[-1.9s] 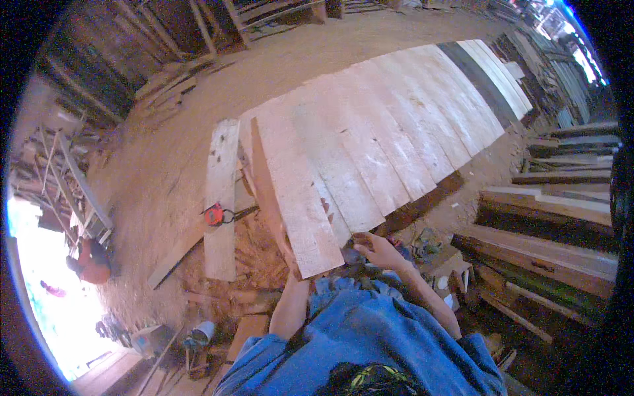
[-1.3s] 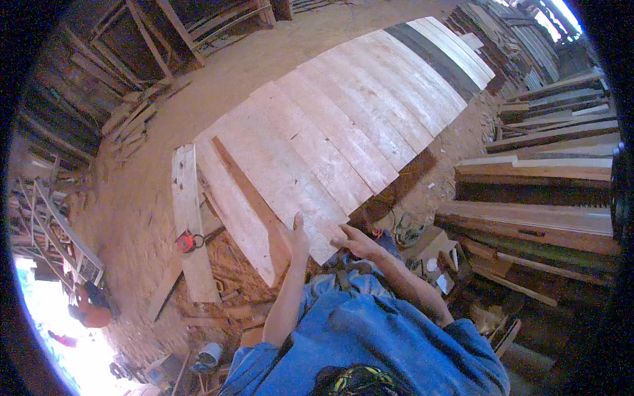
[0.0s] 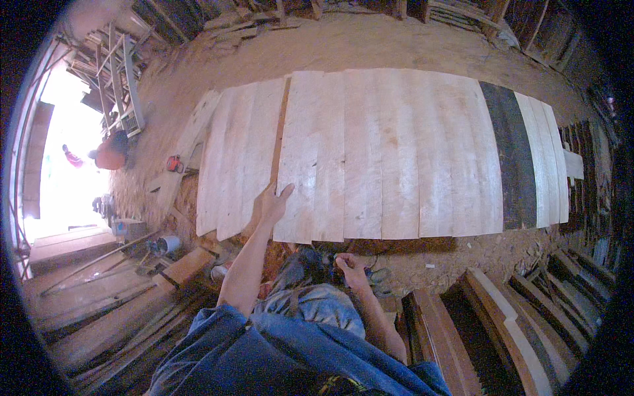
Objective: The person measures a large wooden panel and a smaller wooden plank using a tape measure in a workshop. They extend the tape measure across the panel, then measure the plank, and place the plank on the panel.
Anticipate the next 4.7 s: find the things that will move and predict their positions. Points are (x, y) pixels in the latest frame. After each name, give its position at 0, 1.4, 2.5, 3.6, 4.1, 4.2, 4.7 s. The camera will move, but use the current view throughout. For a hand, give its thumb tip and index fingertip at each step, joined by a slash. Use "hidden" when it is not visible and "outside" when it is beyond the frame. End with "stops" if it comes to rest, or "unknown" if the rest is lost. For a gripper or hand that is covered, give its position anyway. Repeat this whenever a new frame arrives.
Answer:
plank with one dark face: (300, 156) (313, 145) (313, 145) (295, 145) (334, 139) (352, 142) (351, 161)
pale smooth wooden plank: (362, 153) (372, 152) (367, 157) (388, 150) stops
left hand: (295, 186)/(281, 182) (351, 165)/(332, 145) (371, 159)/(358, 137) (324, 167)/(291, 148) (335, 172)/(329, 149) (340, 175)/(338, 153) (343, 178)/(331, 165)
right hand: (337, 259)/(337, 256) (362, 221)/(362, 214) (367, 223)/(373, 222) (369, 256)/(361, 252) (337, 227)/(349, 213) (346, 228)/(356, 216) (357, 234)/(368, 225)

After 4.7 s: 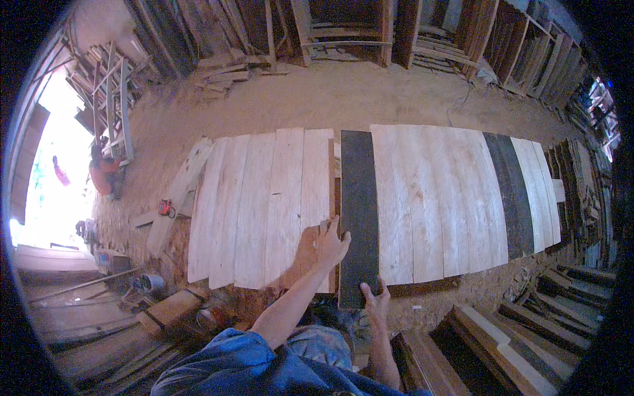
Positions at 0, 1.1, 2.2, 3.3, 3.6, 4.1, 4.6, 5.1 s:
left hand: (349, 232)/(336, 219) (338, 209)/(334, 191) (337, 207)/(333, 189) (337, 207)/(335, 189) (337, 207)/(334, 189) (335, 208)/(333, 190) (331, 204)/(330, 187) (328, 203)/(328, 187)
right hand: (363, 284)/(372, 275) (355, 285)/(363, 280) (331, 292)/(343, 289) (386, 274)/(397, 272) (377, 280)/(390, 277) (407, 284)/(408, 284) (392, 325)/(393, 325) (389, 366)/(390, 366)

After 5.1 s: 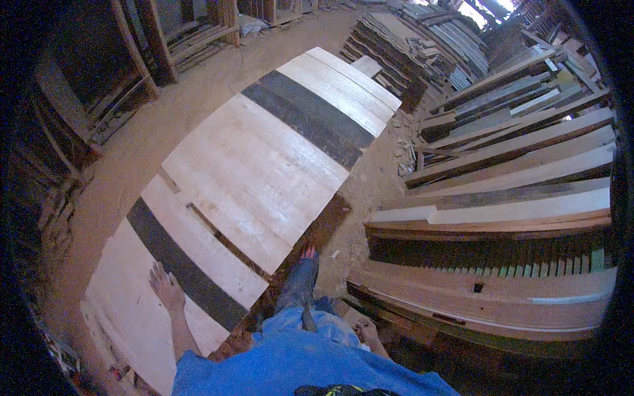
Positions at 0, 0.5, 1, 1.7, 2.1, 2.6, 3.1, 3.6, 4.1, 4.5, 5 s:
panel of pale and dark boards: (282, 147) (282, 147) (280, 145) (279, 155) (280, 154) (278, 149) (284, 133) stops
left hand: (169, 275)/(158, 263) (198, 277)/(182, 275) (297, 222)/(288, 218) (326, 212)/(327, 216) (315, 220)/(312, 219) (308, 227)/(307, 229) (339, 241)/(337, 249) (378, 268)/(379, 271) (355, 305)/(356, 305) (324, 353)/(327, 350) outside
right hand: (356, 320)/(358, 319) (388, 244)/(389, 244) (387, 113)/(391, 108) (345, 81)/(343, 77) (345, 80)/(343, 75) (342, 79)/(345, 77) (332, 92)/(332, 85) (306, 160)/(300, 149) (270, 254)/(260, 240) (208, 314)/(197, 309) (193, 315)/(190, 310)

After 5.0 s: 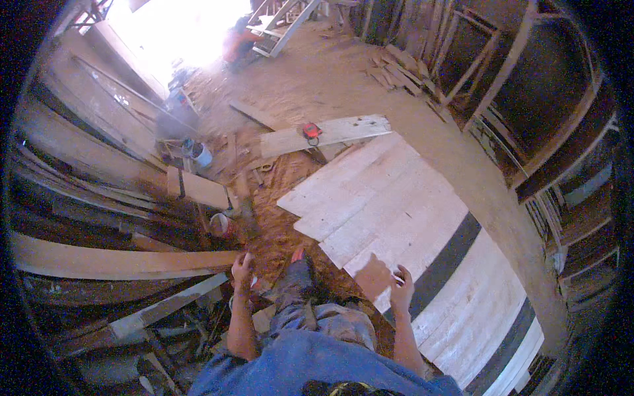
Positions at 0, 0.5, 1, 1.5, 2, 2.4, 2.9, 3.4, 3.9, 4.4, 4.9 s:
red tape measure: (311, 131) (311, 131) (309, 133) (314, 207) (327, 255) (305, 274) (298, 271) (335, 264) (332, 245) (332, 214) (295, 172)
pale knotty wooden plank: (327, 133) (327, 133) (327, 133) (325, 128) (328, 148) (329, 157) (334, 144) (355, 149) (347, 149) (337, 145) (338, 162)
left hand: (248, 255)/(247, 252) (260, 169)/(256, 165) (283, 161)/(287, 137) (276, 161)/(283, 153) (289, 173)/(291, 173) (306, 162)/(300, 169) (296, 162)/(297, 177) (288, 155)/(278, 151) (293, 155)/(281, 150) (296, 156)/(300, 175) (297, 169)/(302, 189)
right hand: (395, 273)/(396, 269) (343, 207)/(353, 191) (303, 142)/(316, 129) (322, 205)/(325, 203) (340, 258)/(333, 254) (309, 276)/(309, 271) (292, 272)/(293, 272) (356, 269)/(343, 258) (335, 247)/(344, 244) (325, 217)/(339, 215) (279, 179)/(305, 169)

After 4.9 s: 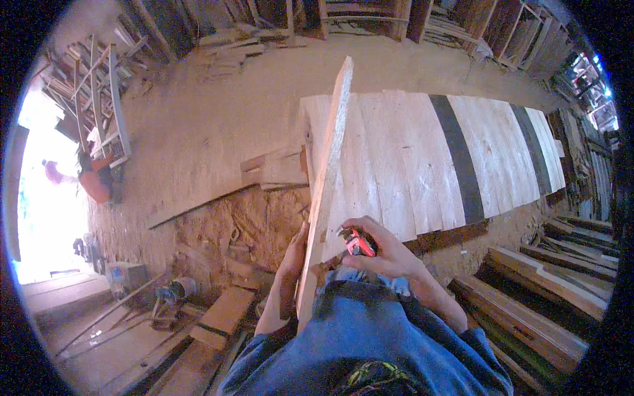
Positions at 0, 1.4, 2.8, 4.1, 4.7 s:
red tape measure: (359, 244) (377, 257) (464, 165) (453, 174) (450, 171)
pale knotty wooden plank: (328, 178) (331, 192) (350, 208) (350, 207) (340, 204)
left hand: (304, 224)/(327, 231) (312, 219)/(329, 231) (296, 262)/(302, 271) (293, 259)/(303, 272) (291, 255)/(295, 257)
right hand: (347, 263)/(345, 226) (363, 268)/(366, 239) (450, 167)/(460, 149) (440, 177)/(448, 163) (438, 173)/(450, 149)

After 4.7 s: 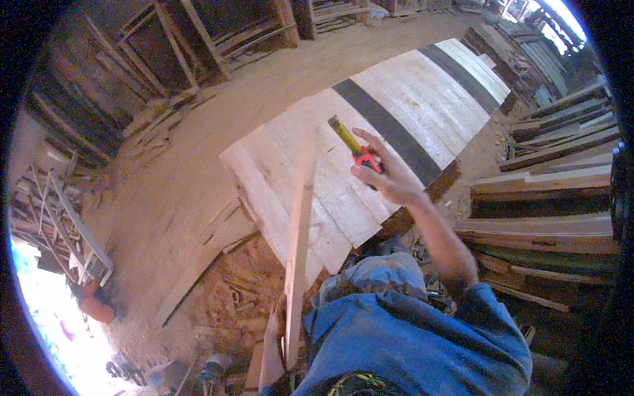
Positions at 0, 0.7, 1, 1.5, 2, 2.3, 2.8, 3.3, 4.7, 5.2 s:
red tape measure: (368, 161) (324, 226) (345, 240) (396, 237) (436, 214) (490, 189) (497, 177) (526, 142) (502, 103) (501, 105)
pale knotty wooden plank: (299, 233) (262, 224) (271, 221) (290, 200) (343, 155) (431, 114) (495, 101) (512, 89) (476, 68) (473, 69)
left hand: (280, 298)/(286, 297) (264, 273)/(259, 273) (269, 262)/(267, 263) (290, 238)/(288, 237) (348, 194)/(339, 190) (430, 140)/(423, 139) (505, 114)/(500, 116) (520, 102)/(515, 100) (504, 99)/(499, 101) (505, 102)/(500, 104)
right hand: (354, 172)/(358, 139) (317, 240)/(322, 219) (335, 248)/(339, 240) (385, 238)/(387, 236) (434, 207)/(426, 210) (491, 180)/(481, 177) (497, 168)/(491, 171) (527, 131)/(518, 131) (498, 98)/(498, 101) (497, 99)/(495, 103)

